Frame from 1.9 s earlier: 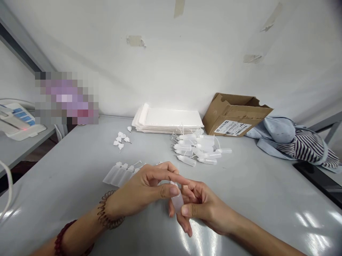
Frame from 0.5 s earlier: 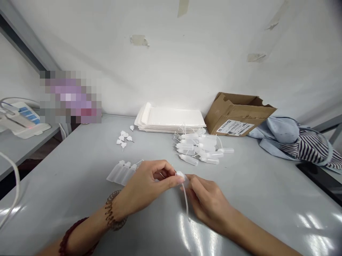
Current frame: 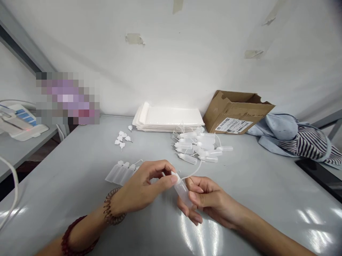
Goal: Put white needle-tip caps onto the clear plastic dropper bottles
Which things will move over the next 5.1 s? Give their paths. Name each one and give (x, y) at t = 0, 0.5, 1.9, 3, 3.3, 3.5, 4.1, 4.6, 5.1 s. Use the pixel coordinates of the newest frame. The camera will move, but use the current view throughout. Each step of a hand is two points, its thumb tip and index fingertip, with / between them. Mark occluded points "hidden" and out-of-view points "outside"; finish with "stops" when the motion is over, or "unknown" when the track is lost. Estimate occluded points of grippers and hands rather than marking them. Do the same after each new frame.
clear dropper bottle: (183, 192) (182, 190) (184, 186) (222, 138) (215, 137) (209, 136) stops
clear dropper bottle: hidden hidden hidden (157, 181) (157, 181) (157, 181) (157, 181) (158, 182) (165, 173)
white needle-tip cap: (175, 177) hidden (181, 171) (214, 131) (208, 132) hidden hidden hidden hidden
white needle-tip cap: hidden hidden hidden hidden hidden hidden (142, 147) (152, 155) (157, 158)
left hand: (177, 177)/(173, 185) (174, 173)/(159, 186) (182, 195)/(182, 161) (119, 142)/(118, 144) (127, 145)/(121, 148) (128, 146)/(123, 149) (145, 150)/(141, 150) (153, 157)/(152, 156) (159, 160)/(161, 159)
right hand: (188, 194)/(201, 193) (192, 199)/(192, 216) (186, 190)/(196, 185) (219, 139)/(222, 134) (219, 140)/(218, 135) (218, 140)/(215, 136) (175, 179)/(173, 166) (155, 195)/(157, 170) (164, 188)/(155, 154)

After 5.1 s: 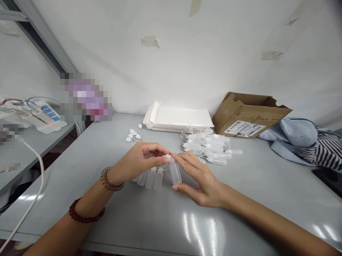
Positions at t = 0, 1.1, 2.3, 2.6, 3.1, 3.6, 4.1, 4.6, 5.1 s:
clear dropper bottle: (175, 172) (179, 156) (178, 157) (181, 155) (180, 160) (178, 162) (181, 162) (178, 179) (202, 138)
white needle-tip cap: (168, 157) (167, 153) (167, 153) (169, 152) (171, 157) (169, 158) (170, 155) (183, 145) (194, 137)
left hand: (171, 159)/(171, 158) (168, 154)/(167, 155) (171, 151)/(165, 164) (171, 155)/(172, 153) (173, 157)/(172, 164) (172, 152)/(163, 170) (172, 156)/(172, 160) (175, 165)/(163, 180) (160, 144)/(160, 132)
right hand: (174, 186)/(168, 153) (183, 162)/(175, 167) (185, 154)/(186, 174) (188, 150)/(187, 173) (187, 156)/(183, 176) (181, 167)/(184, 172) (180, 165)/(184, 173) (178, 180)/(187, 196) (204, 142)/(208, 150)

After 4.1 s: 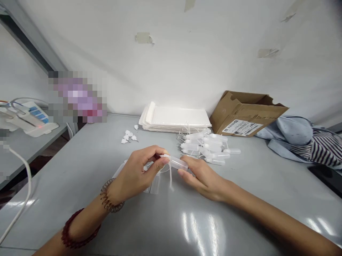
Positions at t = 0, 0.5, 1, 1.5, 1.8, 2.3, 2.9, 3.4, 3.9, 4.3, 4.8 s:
clear dropper bottle: (178, 164) (176, 183) (200, 138) (211, 130) stops
clear dropper bottle: (155, 186) (155, 186) (155, 186) (155, 186) (155, 186) (155, 186) (158, 183) (164, 172) (164, 169) (165, 168) (165, 161)
white needle-tip cap: (166, 157) (180, 147) (191, 138) (204, 131) (204, 131) (205, 130) (205, 130) (205, 130) hidden hidden hidden
white needle-tip cap: hidden hidden hidden hidden hidden (132, 139) (131, 138) (134, 141) (159, 148) stops
left hand: (168, 158)/(169, 162) (172, 167)/(159, 184) (155, 146)/(155, 134) (130, 129)/(130, 126) (132, 137)/(134, 134) (131, 141)/(135, 139) (132, 141)/(135, 135) (136, 143)/(136, 144) (162, 143)/(164, 154) (164, 146)/(166, 155) (162, 143)/(162, 154)
right hand: (177, 167)/(181, 175) (175, 183)/(185, 200) (202, 143)/(206, 150) (209, 128)/(210, 127) (207, 129)/(210, 127) (152, 200)/(159, 170) (155, 197)/(160, 175) (163, 180)/(164, 162) (164, 179)/(164, 158) (165, 177)/(162, 156) (171, 167)/(165, 158)

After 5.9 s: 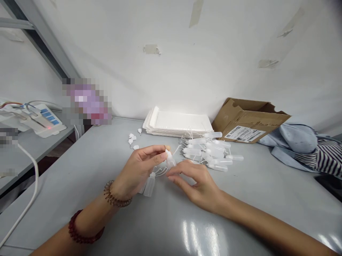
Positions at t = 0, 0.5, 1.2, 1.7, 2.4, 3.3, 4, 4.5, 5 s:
clear dropper bottle: (171, 163) (171, 164) (171, 172) (171, 174) (173, 176) (182, 167) (206, 131) hidden hidden
white needle-tip cap: (168, 154) (169, 154) (166, 161) (164, 166) (164, 165) (174, 166) hidden hidden hidden
white needle-tip cap: hidden hidden hidden hidden hidden hidden hidden (131, 140) (137, 151)
left hand: (168, 153)/(170, 150) (168, 153)/(170, 158) (169, 158)/(155, 170) (166, 161)/(160, 175) (167, 159)/(159, 173) (173, 166)/(169, 177) (154, 144)/(150, 154) (131, 140)/(131, 142) (140, 151)/(140, 152)
right hand: (172, 176)/(166, 179) (172, 176)/(167, 179) (174, 180)/(169, 185) (175, 185)/(173, 187) (177, 175)/(179, 176) (176, 175)/(178, 169) (205, 131)/(199, 127) (200, 141)/(193, 141) (156, 184)/(159, 170)

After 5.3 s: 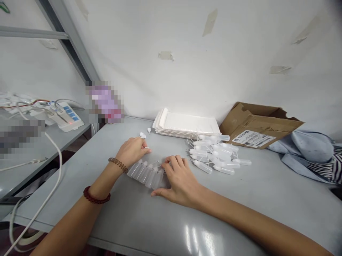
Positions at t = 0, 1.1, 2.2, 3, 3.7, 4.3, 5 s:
clear dropper bottle: (157, 181) (201, 197) (200, 186) (206, 193) (205, 191) (204, 191) (203, 195)
white needle-tip cap: (147, 148) (194, 180) (191, 177) (193, 187) (193, 183) (194, 186) (197, 194)
left hand: (151, 149)/(146, 151) (197, 179)/(194, 181) (196, 180)/(191, 179) (195, 190)/(200, 190) (195, 181)/(190, 192) (196, 182)/(184, 196) (198, 190)/(186, 204)
right hand: (150, 195)/(160, 169) (201, 213)/(193, 174) (204, 202)/(199, 203) (205, 198)/(204, 193) (205, 198)/(214, 202) (208, 202)/(208, 208) (205, 203)/(210, 212)

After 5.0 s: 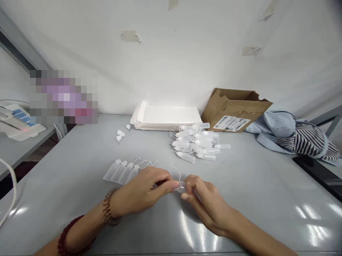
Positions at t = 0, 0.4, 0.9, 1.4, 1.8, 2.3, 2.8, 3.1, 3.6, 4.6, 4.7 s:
clear dropper bottle: (182, 187) (190, 195) (202, 163) (210, 140) (210, 137) (210, 137) hidden hidden hidden hidden hidden
clear dropper bottle: hidden hidden hidden (132, 177) (132, 177) (132, 177) (132, 177) (132, 177) (134, 176) (185, 182) (185, 180)
white needle-tip cap: (177, 187) (179, 192) (193, 160) (201, 137) hidden hidden hidden hidden hidden hidden hidden
white needle-tip cap: hidden hidden hidden hidden (119, 138) (118, 139) (121, 135) (121, 135) (128, 138) (168, 176) (169, 176)
left hand: (178, 182)/(167, 198) (183, 196)/(172, 203) (169, 171)/(169, 163) (126, 134)/(126, 135) (119, 135)/(119, 133) (122, 139)/(118, 140) (126, 138)/(124, 141) (126, 138)/(124, 140) (132, 138)/(130, 141) (172, 180)/(177, 182) (172, 179)/(176, 180)
right hand: (186, 193)/(191, 201) (186, 184)/(195, 189) (203, 168)/(204, 170) (215, 149)/(210, 151) (211, 156)/(206, 159) (192, 175)/(185, 179) (127, 193)/(140, 164) (119, 198)/(137, 168) (129, 187)/(136, 164) (200, 190)/(171, 172) (198, 187)/(171, 173)

